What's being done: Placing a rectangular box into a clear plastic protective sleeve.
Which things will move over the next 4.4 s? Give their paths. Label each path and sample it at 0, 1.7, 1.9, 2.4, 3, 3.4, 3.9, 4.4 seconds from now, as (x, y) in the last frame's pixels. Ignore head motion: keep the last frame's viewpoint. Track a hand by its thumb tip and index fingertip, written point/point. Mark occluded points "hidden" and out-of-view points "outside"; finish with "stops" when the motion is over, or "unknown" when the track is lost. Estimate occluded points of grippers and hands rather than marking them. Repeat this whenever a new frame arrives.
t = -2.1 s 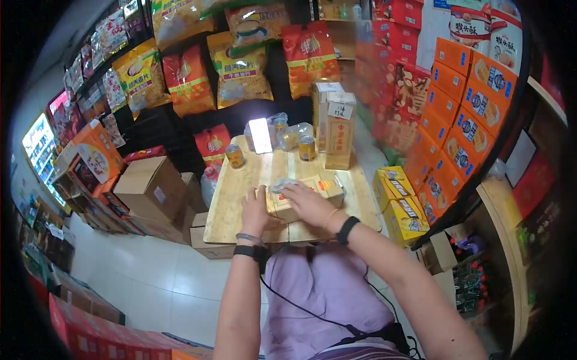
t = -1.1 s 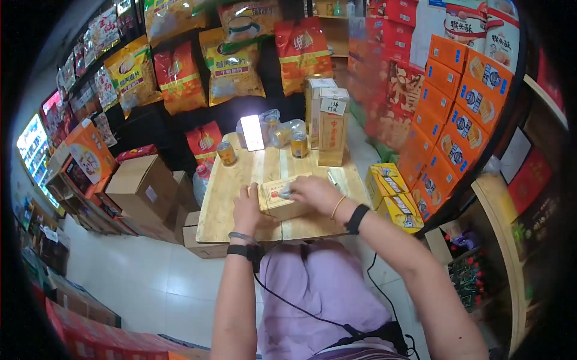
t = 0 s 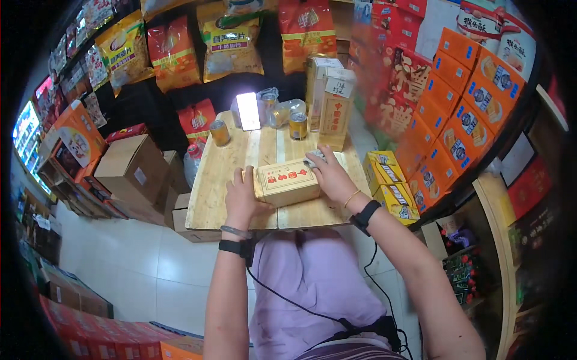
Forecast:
small grey cloth: (315, 158) (314, 164) (307, 155) (274, 180) (262, 163) (290, 170) (271, 162) (305, 167)
right hand: (313, 170)/(306, 156) (318, 172)/(311, 159) (307, 166)/(302, 153) (282, 189)/(273, 174) (263, 175)/(261, 160) (295, 182)/(286, 169) (262, 177)/(266, 162) (304, 174)/(302, 167)

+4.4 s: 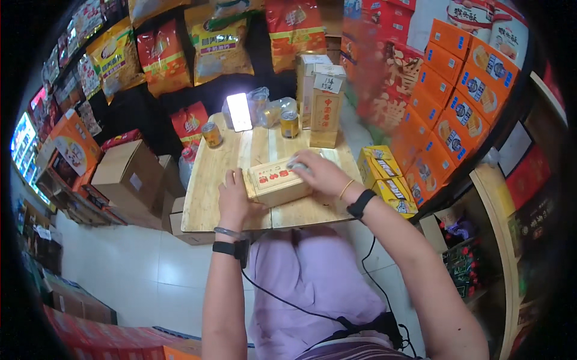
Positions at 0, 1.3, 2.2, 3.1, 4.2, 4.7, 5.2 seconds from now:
small grey cloth: (296, 165) (268, 170) (268, 170) (278, 168) (283, 156) (296, 160) (254, 170)
left hand: (262, 209)/(237, 170) (256, 210)/(252, 164) (255, 210)/(252, 164) (263, 210)/(238, 168) stops
right hand: (295, 173)/(293, 165) (288, 285)/(274, 273) (277, 248)/(261, 234) (286, 184)/(285, 168) (273, 170)/(270, 158) (296, 175)/(289, 161) (258, 187)/(247, 172)

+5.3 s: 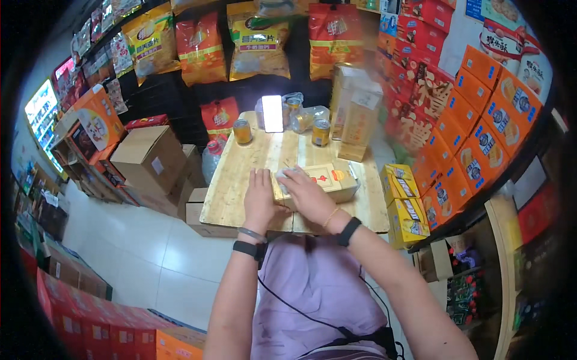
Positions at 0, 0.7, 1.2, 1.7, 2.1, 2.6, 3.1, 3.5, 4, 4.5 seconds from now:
small grey cloth: (285, 178) (282, 170) (330, 167) (268, 175) (335, 171) (275, 174) (325, 176) (291, 173) (317, 174) (280, 169)
left hand: (283, 208)/(266, 170) (281, 208)/(266, 169) (283, 211)/(255, 163) (281, 209)/(249, 165) (279, 213)/(259, 169) stops
right hand: (294, 191)/(284, 175) (277, 187)/(275, 172) (329, 178)/(326, 163) (269, 190)/(262, 177) (339, 183)/(332, 170) (278, 189)/(270, 175) (331, 188)/(320, 175) (293, 188)/(283, 175) (319, 189)/(309, 178) (276, 185)/(272, 173)

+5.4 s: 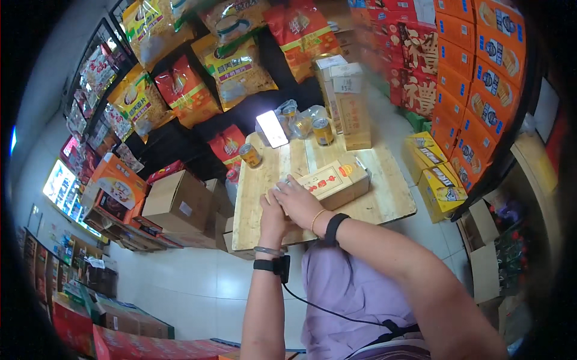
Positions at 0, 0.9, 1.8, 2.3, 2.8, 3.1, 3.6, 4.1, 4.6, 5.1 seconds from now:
small grey cloth: (283, 184) (284, 186) (283, 192) (332, 169) (292, 196) (328, 171) (285, 188) (336, 164) (289, 192) (338, 162)
right hand: (285, 200)/(277, 190) (291, 203)/(286, 193) (293, 209)/(283, 197) (334, 183)/(327, 171) (300, 209)/(289, 197) (334, 184)/(325, 171) (291, 205)/(283, 193) (336, 179)/(330, 165) (297, 208)/(286, 196) (335, 178)/(332, 164)

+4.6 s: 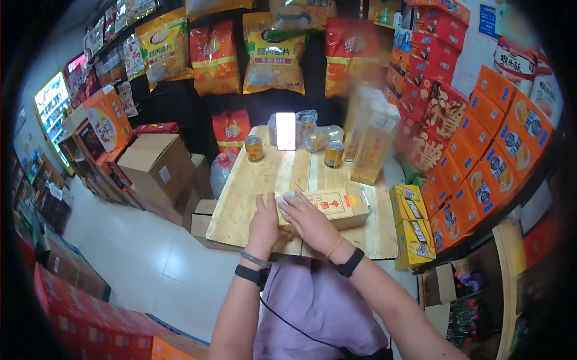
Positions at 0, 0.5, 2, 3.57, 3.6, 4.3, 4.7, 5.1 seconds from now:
small grey cloth: (287, 200) (343, 188) (315, 203) (283, 194) (282, 195) (307, 185) (296, 205) (335, 187)
right hand: (288, 218)/(282, 203) (335, 202)/(336, 188) (318, 221)/(310, 205) (286, 210)/(281, 196) (284, 213)/(279, 198) (304, 201)/(299, 186) (302, 224)/(292, 206) (331, 201)/(326, 186)

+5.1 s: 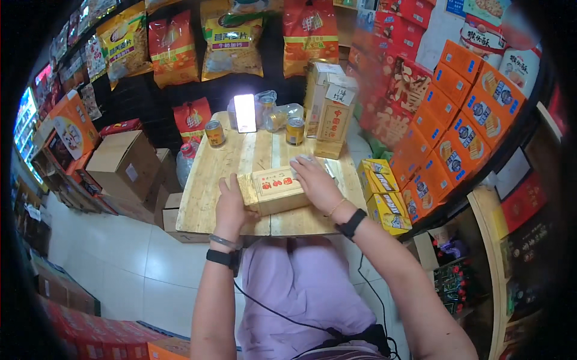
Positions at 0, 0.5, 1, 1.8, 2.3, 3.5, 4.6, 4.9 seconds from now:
small grey cloth: (300, 164) (259, 188) (295, 163) (306, 168) (256, 181) (308, 170) (269, 166) (272, 169)
left hand: (256, 220)/(231, 174) (255, 218)/(233, 175) (257, 219)/(232, 175) (256, 218)/(233, 174) (255, 218)/(232, 174) (257, 218)/(233, 174) (285, 176)/(276, 161) (285, 178)/(282, 163)
right hand: (298, 177)/(292, 163) (266, 204)/(255, 190) (292, 176)/(287, 162) (306, 180)/(299, 167) (262, 197)/(252, 183) (309, 184)/(303, 171) (293, 165)/(293, 162) (292, 165)/(296, 167)

